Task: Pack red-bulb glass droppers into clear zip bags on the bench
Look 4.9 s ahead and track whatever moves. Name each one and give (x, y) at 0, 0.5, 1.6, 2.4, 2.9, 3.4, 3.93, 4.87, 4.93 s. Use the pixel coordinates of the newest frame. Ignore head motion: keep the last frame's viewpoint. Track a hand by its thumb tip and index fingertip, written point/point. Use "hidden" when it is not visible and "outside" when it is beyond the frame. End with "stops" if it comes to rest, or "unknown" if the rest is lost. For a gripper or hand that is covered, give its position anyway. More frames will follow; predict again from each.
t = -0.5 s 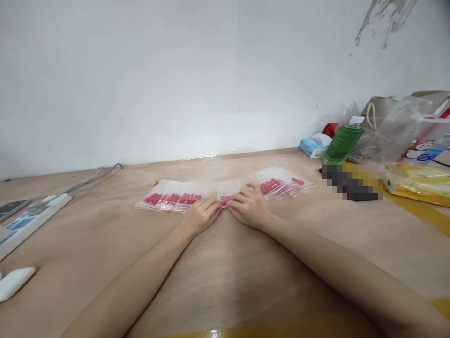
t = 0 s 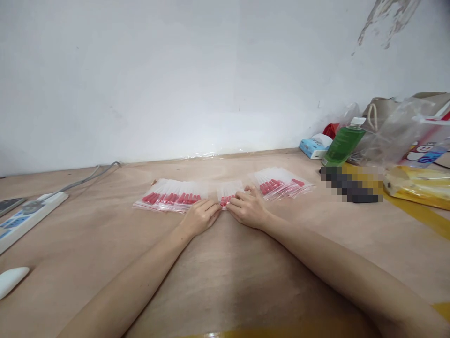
clear zip bag of red-bulb droppers: (231, 192) (224, 194) (202, 197) (202, 193) stops
clear zip bag of red-bulb droppers: hidden (270, 182) (233, 191) (234, 191) stops
left hand: (220, 209)/(222, 209) (211, 205)/(213, 208) (193, 212)/(194, 206) (231, 210)/(231, 207) (228, 207)/(228, 206) stops
right hand: (231, 204)/(233, 208) (262, 196)/(265, 201) (240, 210)/(226, 199) (250, 199)/(248, 202) (252, 200)/(250, 202) (255, 198)/(254, 202) (246, 203)/(244, 200) (250, 200)/(251, 204) (253, 199)/(254, 202)

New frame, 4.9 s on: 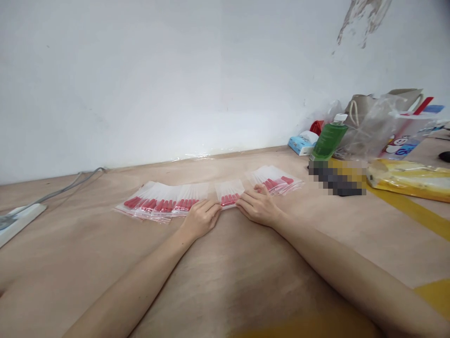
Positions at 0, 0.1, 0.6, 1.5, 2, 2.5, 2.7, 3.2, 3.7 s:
clear zip bag of red-bulb droppers: (230, 193) (228, 193) (226, 194) (200, 197) stops
clear zip bag of red-bulb droppers: (266, 178) (266, 178) (266, 178) (234, 191) stops
left hand: (219, 209)/(222, 210) (218, 209)/(220, 210) (216, 209)/(219, 212) (233, 215)/(237, 206) (232, 210)/(233, 211) (231, 208)/(234, 207) (230, 207)/(233, 207) (229, 207)/(230, 208) (234, 208)/(234, 209)
right hand: (241, 201)/(242, 205) (244, 200)/(245, 202) (242, 203)/(248, 202) (246, 210)/(237, 194) (254, 200)/(254, 204) (255, 199)/(255, 202) (256, 200)/(256, 202) (259, 198)/(259, 203) (241, 205)/(241, 208)

